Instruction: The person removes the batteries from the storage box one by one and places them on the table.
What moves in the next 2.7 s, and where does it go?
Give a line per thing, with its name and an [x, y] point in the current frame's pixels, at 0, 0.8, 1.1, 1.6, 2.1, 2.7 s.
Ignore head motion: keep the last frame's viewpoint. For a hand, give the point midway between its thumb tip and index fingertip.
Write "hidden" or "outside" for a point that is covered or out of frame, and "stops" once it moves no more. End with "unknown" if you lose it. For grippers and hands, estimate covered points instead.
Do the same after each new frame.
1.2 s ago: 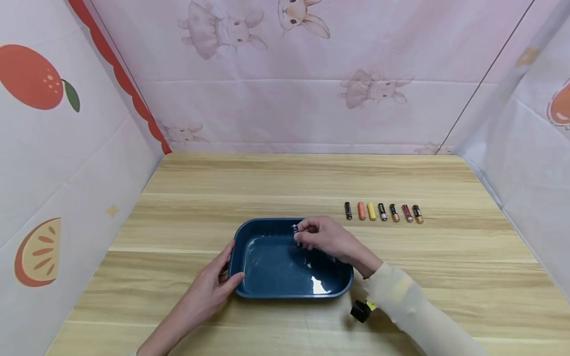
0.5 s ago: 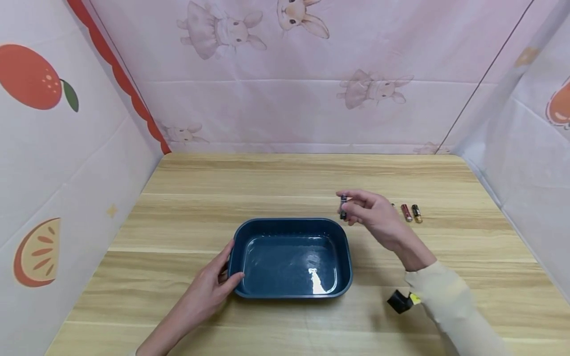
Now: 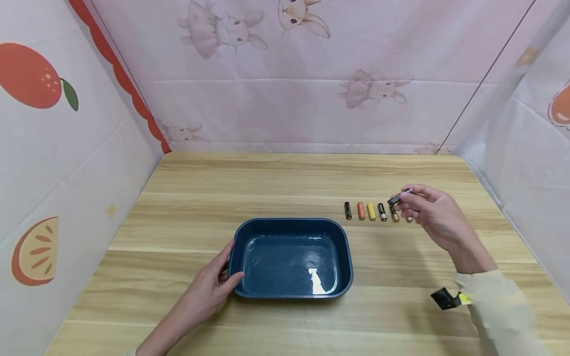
black battery: [400, 197] [439, 200] [434, 208] [430, 214] stops
right hand: [395, 196] [436, 199] [429, 210] [424, 216] [422, 216] [425, 211]

